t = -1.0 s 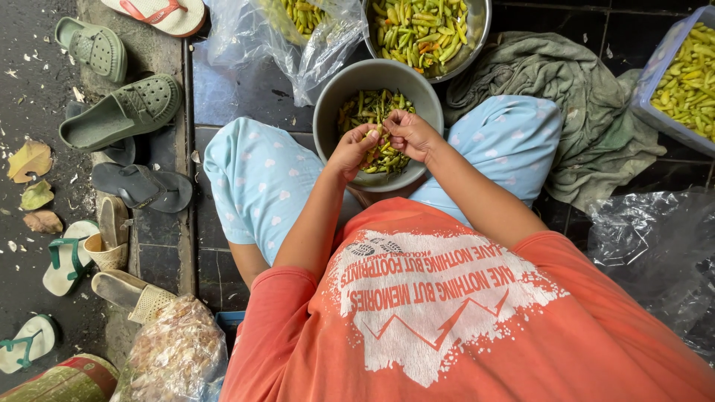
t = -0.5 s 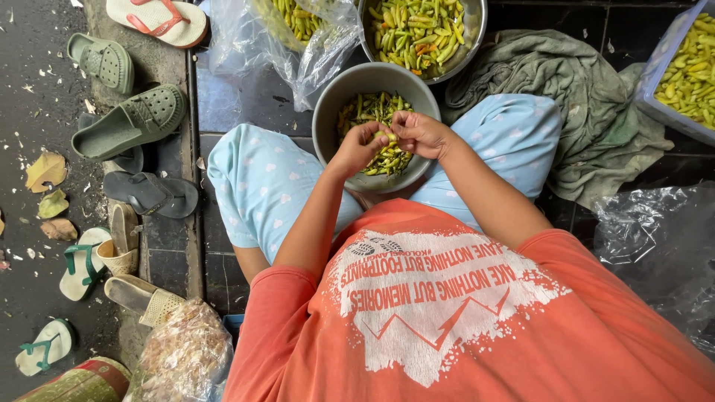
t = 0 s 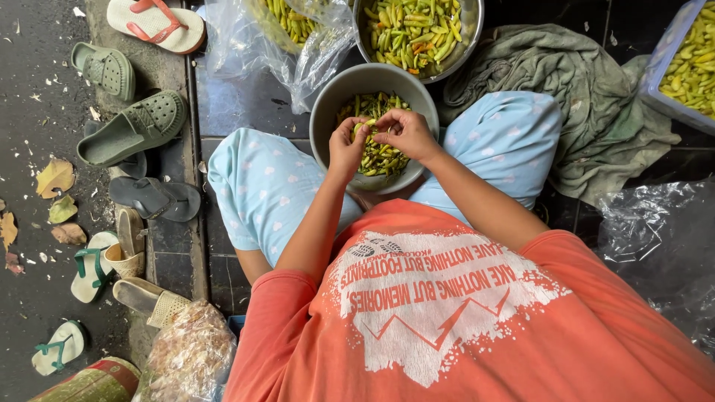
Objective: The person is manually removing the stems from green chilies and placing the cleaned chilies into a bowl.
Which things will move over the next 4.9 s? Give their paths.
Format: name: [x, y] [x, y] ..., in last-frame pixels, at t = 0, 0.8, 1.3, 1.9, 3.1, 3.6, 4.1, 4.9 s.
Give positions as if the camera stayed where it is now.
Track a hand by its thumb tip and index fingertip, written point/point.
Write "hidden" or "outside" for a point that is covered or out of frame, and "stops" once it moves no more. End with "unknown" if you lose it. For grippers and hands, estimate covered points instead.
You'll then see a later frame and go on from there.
small bunch of green chilies: [364, 127] [371, 96] hidden hidden hidden hidden hidden hidden
handful of green chilies: hidden hidden hidden hidden hidden [362, 144] [327, 149] [359, 162]
left hand: [364, 124]/[369, 123] [370, 95]/[373, 98] unknown
right hand: [370, 138]/[376, 124] [387, 137]/[387, 138] [411, 117]/[410, 120] [431, 113]/[427, 115] [360, 141]/[353, 136] [343, 138]/[347, 136] [365, 145]/[358, 140] [367, 154]/[369, 148]

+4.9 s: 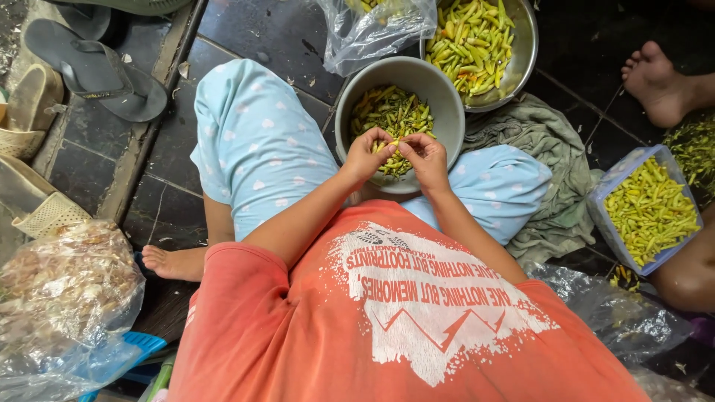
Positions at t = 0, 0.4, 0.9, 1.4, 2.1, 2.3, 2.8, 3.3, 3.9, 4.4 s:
handful of green chilies: [380, 146] [345, 121] [353, 124] [356, 112] [383, 132] [379, 130] [382, 151] [361, 139] [367, 119] [327, 126]
left hand: [396, 145]/[393, 140] [349, 113]/[357, 107] [359, 115]/[365, 114] [373, 109]/[375, 104] [385, 125]/[386, 123] [384, 120]/[387, 117] [388, 140]/[388, 139] [371, 124]/[375, 126] [373, 109]/[376, 102] [317, 93]/[330, 108]
right hand: [398, 142]/[401, 138] [368, 119]/[373, 118] [390, 120]/[392, 110] [383, 107]/[382, 107] [394, 123]/[401, 116] [396, 128]/[398, 125] [389, 139]/[393, 135] [391, 105]/[390, 108] [380, 108]/[387, 99] [369, 115]/[370, 109]

